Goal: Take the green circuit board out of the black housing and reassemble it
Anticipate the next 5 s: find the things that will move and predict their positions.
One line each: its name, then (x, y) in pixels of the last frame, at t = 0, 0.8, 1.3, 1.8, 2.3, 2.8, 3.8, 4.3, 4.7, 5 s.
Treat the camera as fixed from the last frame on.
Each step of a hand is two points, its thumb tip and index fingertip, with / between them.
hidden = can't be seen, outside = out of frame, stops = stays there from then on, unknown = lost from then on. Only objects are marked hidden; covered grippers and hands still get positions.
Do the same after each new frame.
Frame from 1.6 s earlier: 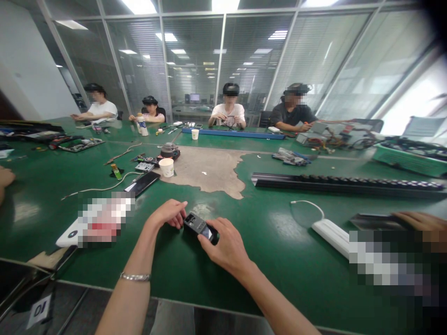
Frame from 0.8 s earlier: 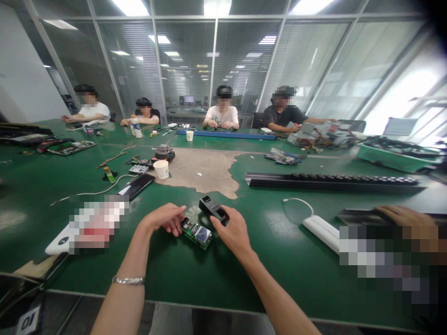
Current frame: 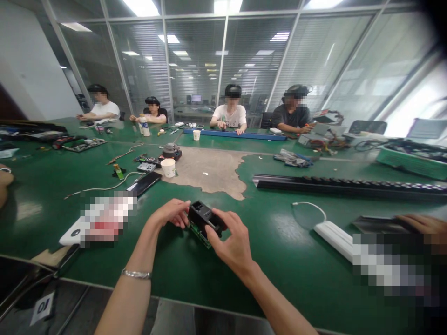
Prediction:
black plastic housing: (205, 219) (202, 227) (206, 220) (219, 213) (218, 215) (202, 224) (203, 230) (217, 208) (219, 214) (219, 215)
left hand: (192, 201)/(190, 214) (192, 200)/(188, 215) (192, 201)/(188, 216) (193, 203)/(188, 220) (194, 205)/(188, 220) (193, 205)/(189, 222) (193, 202)/(187, 217) (194, 204)/(188, 221) stops
right hand: (211, 228)/(213, 212) (203, 235)/(207, 227) (209, 227)/(211, 215) (222, 218)/(226, 208) (222, 221)/(225, 208) (209, 234)/(207, 218) (204, 238)/(208, 225) (221, 216)/(224, 206) (222, 217)/(226, 210) (221, 220)/(226, 207)

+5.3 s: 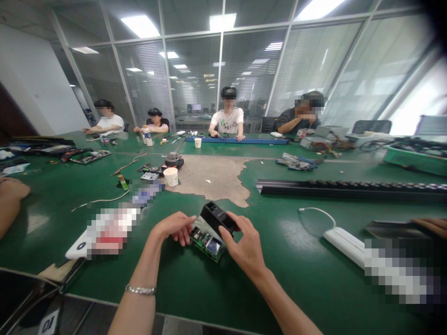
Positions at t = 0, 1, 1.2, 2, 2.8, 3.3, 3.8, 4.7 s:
black plastic housing: (218, 219) (208, 241) (209, 242) (224, 221) (219, 223) (209, 236) (210, 240) (221, 224)
right hand: (225, 228)/(227, 214) (211, 249)/(212, 236) (210, 252)/(213, 234) (226, 225)/(230, 215) (225, 229)/(226, 215) (213, 245)/(214, 227) (212, 247)/(212, 230) (224, 228)/(225, 219)

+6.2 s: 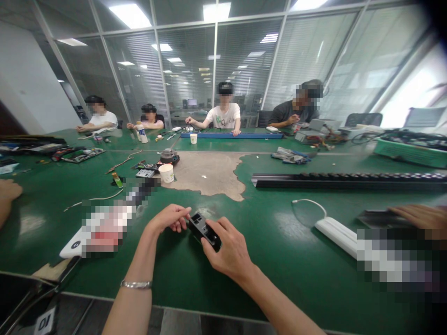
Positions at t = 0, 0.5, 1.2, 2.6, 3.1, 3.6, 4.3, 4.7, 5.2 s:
black plastic housing: (205, 231) (203, 235) (204, 231) (206, 235) (201, 244) (203, 245) (231, 237) (232, 239) (208, 241)
left hand: (193, 208)/(190, 219) (194, 213)/(190, 220) (193, 214)/(190, 222) (194, 219)/(193, 225) (193, 215)/(192, 221) (196, 219)/(195, 227) (196, 227)/(198, 232) (195, 229)/(198, 232) (194, 225)/(193, 232)
right hand: (208, 239)/(206, 222) (206, 244)/(205, 225) (208, 236)/(208, 215) (210, 242)/(211, 224) (203, 256)/(204, 233) (206, 257)/(208, 234) (235, 245)/(239, 228) (234, 249)/(240, 231) (212, 254)/(214, 233)

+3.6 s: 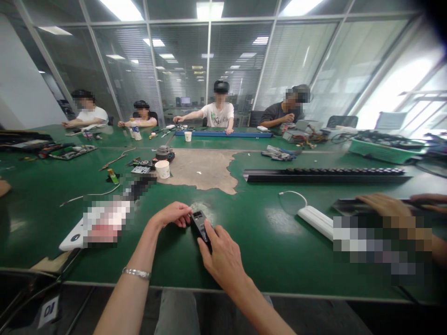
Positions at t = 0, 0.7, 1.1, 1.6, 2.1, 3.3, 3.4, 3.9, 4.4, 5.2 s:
black plastic housing: (201, 230) (226, 222) (226, 224) (206, 225) (200, 235) (228, 222) (228, 224) (226, 225) (202, 227) (201, 231)
right hand: (204, 240)/(205, 221) (229, 229)/(233, 214) (229, 233)/(234, 217) (210, 235)/(212, 218) (200, 246)/(205, 226) (230, 230)/(235, 216) (230, 233)/(235, 218) (227, 232)/(229, 217) (202, 235)/(203, 220) (204, 240)/(204, 223)

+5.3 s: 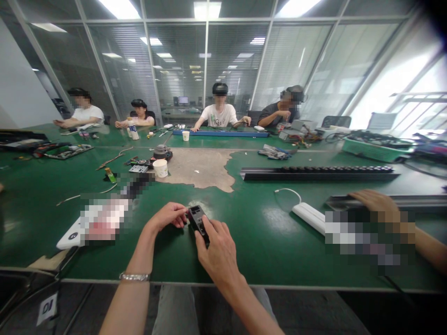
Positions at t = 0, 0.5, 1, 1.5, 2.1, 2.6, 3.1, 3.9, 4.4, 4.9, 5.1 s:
black plastic housing: (198, 224) (224, 219) (225, 221) (201, 221) (199, 224) (198, 226) (213, 213) (223, 221) (202, 221) (200, 224) (199, 226)
right hand: (202, 232)/(203, 216) (225, 226)/(229, 213) (227, 227)/(229, 213) (202, 229)/(204, 214) (201, 233)/(201, 217) (199, 235)/(201, 219) (215, 222)/(219, 208) (226, 226)/(227, 213) (203, 227)/(204, 213) (202, 234)/(201, 219) (201, 236)/(201, 222)

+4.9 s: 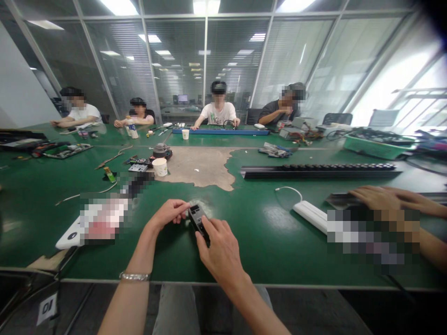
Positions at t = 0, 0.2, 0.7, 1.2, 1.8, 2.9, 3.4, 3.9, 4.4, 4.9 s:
black plastic housing: (200, 223) (199, 225) (202, 219) (228, 219) (211, 215) (199, 226) (203, 218) (229, 219) (218, 215) (199, 224)
right hand: (202, 233)/(201, 218) (201, 235)/(201, 221) (206, 230)/(206, 215) (231, 226)/(233, 214) (216, 225)/(218, 211) (202, 237)/(200, 222) (208, 232)/(207, 214) (232, 227)/(234, 214) (223, 226)/(224, 211) (201, 231)/(201, 217)

